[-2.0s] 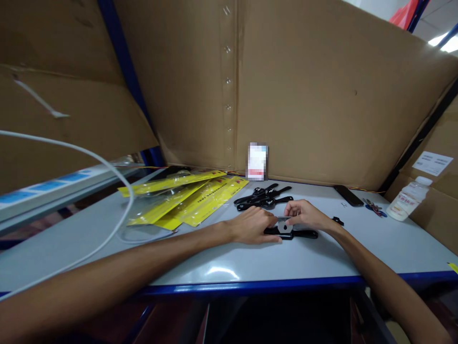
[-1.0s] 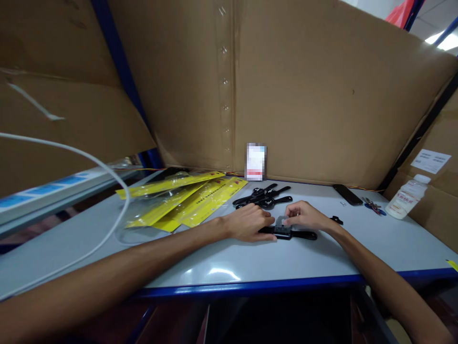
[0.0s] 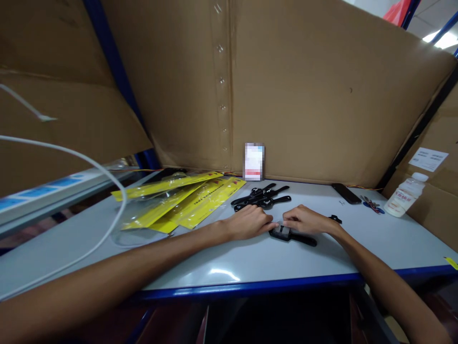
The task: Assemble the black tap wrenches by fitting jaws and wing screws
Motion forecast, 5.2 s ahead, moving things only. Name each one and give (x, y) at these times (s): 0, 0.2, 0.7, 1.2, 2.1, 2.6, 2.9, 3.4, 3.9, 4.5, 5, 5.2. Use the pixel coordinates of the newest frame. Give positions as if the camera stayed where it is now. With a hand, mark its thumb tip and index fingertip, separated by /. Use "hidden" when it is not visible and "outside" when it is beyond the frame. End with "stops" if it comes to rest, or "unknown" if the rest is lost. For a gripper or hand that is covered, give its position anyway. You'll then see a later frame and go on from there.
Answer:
small black clamp cap: (336, 219) (336, 219) (336, 219) (336, 219) (336, 219) (336, 219) (336, 219) (336, 219) (336, 219) (333, 218) (327, 208) (325, 204)
right hand: (283, 224)/(295, 227) (284, 220)/(295, 225) (284, 218)/(293, 223) (281, 219)/(285, 222) (282, 218)/(286, 221) (283, 220)/(287, 223) (283, 222)/(286, 224) (337, 198)/(337, 196) (314, 214)/(312, 213) (340, 227)/(333, 217) (327, 216)/(324, 215) (326, 208)/(321, 208)

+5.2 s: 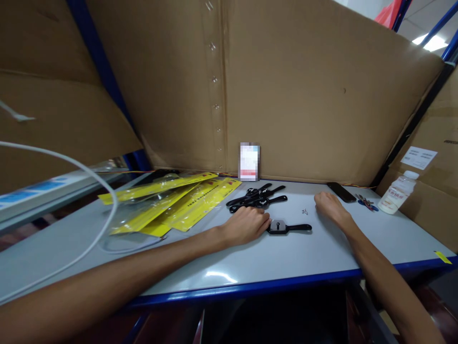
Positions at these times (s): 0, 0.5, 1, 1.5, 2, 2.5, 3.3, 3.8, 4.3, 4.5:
small black clamp cap: (320, 203) (314, 193) (305, 198) (306, 182) (301, 187) (293, 191) (278, 224) stops
right hand: (322, 206)/(317, 207) (315, 192)/(314, 190) (304, 197)/(300, 192) (305, 181)/(298, 181) (299, 185)/(300, 189) (292, 194)/(294, 187) (281, 221)/(273, 225) (308, 204)/(308, 206) (304, 219)/(299, 212) (313, 221)/(300, 214)

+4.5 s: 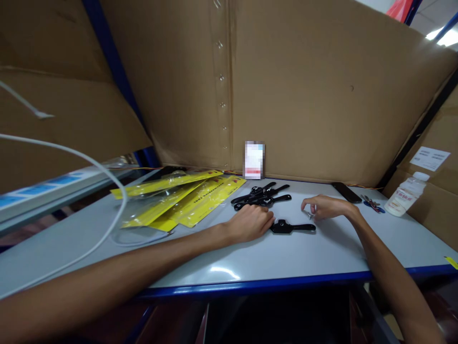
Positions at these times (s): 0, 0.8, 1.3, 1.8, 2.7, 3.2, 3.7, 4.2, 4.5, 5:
small silver screws: (311, 216) (298, 208) (286, 217) (283, 219) (281, 218) (279, 218) (284, 221) (283, 219) (286, 212) (288, 214)
left hand: (274, 219)/(265, 224) (274, 219)/(265, 225) (274, 219)/(266, 224) (272, 219)/(266, 224) (278, 236)/(273, 226) (279, 233)/(272, 225) stops
right hand: (317, 221)/(304, 213) (302, 209)/(295, 210) (291, 217)/(280, 221) (289, 220)/(278, 226) (289, 219)/(281, 221) (284, 219)/(281, 221) (293, 219)/(278, 218) (285, 219)/(283, 222) (284, 212)/(283, 214) (284, 212)/(282, 210)

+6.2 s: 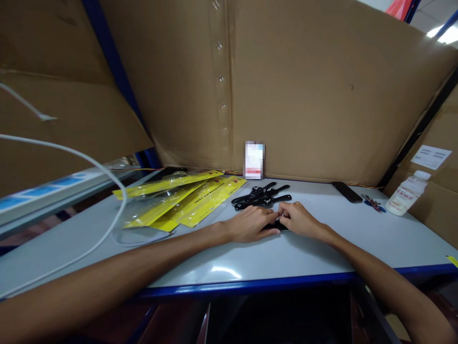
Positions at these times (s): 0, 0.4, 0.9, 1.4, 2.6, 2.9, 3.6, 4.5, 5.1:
right hand: (284, 219)/(281, 220) (284, 218)/(282, 223) (285, 222)/(284, 221) (279, 219)/(292, 227) (283, 214)/(275, 214) (285, 212)/(279, 213) (297, 232)/(293, 226) (293, 234)/(289, 227) (291, 233)/(286, 223)

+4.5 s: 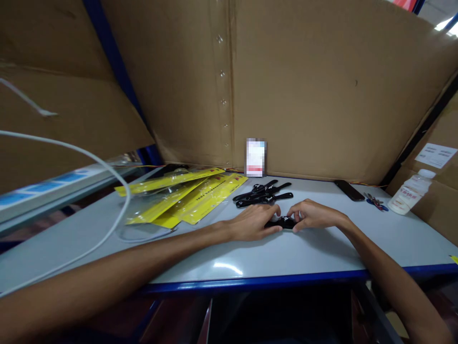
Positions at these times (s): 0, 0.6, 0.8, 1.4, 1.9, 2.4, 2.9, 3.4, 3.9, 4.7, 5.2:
right hand: (294, 232)/(290, 225) (292, 231)/(287, 221) (287, 223)/(285, 219) (284, 218)/(286, 221) (288, 224)/(285, 219) (291, 222)/(278, 223) (284, 222)/(285, 229) (283, 221)/(288, 228) (285, 221)/(292, 228) (286, 222)/(289, 227) (286, 222)/(286, 219)

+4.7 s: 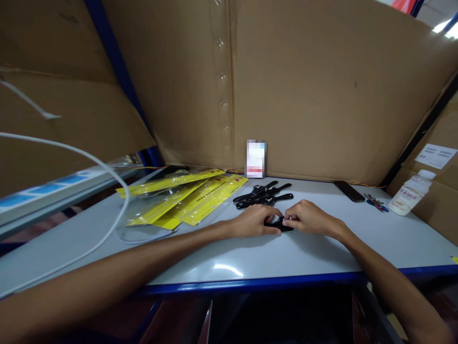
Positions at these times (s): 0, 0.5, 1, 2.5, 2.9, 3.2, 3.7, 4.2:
black two-handled wrench body: (284, 226) (284, 226) (283, 225) (317, 206) (316, 208) (319, 206) stops
black two-handled wrench body: (266, 200) (266, 200) (266, 200) (268, 200) (278, 215) (276, 220) (277, 220) (280, 218)
left hand: (281, 233)/(280, 221) (281, 233)/(281, 220) (281, 232)/(274, 224) (270, 211)/(273, 197) (277, 220)/(282, 214) (281, 228)/(276, 218) (278, 226)/(275, 220) (279, 223)/(278, 219)
right hand: (286, 222)/(289, 228) (286, 223)/(286, 220) (283, 218)/(288, 221) (321, 200)/(319, 202) (307, 194)/(309, 198) (280, 214)/(281, 217) (278, 217)/(285, 220) (283, 216)/(289, 221)

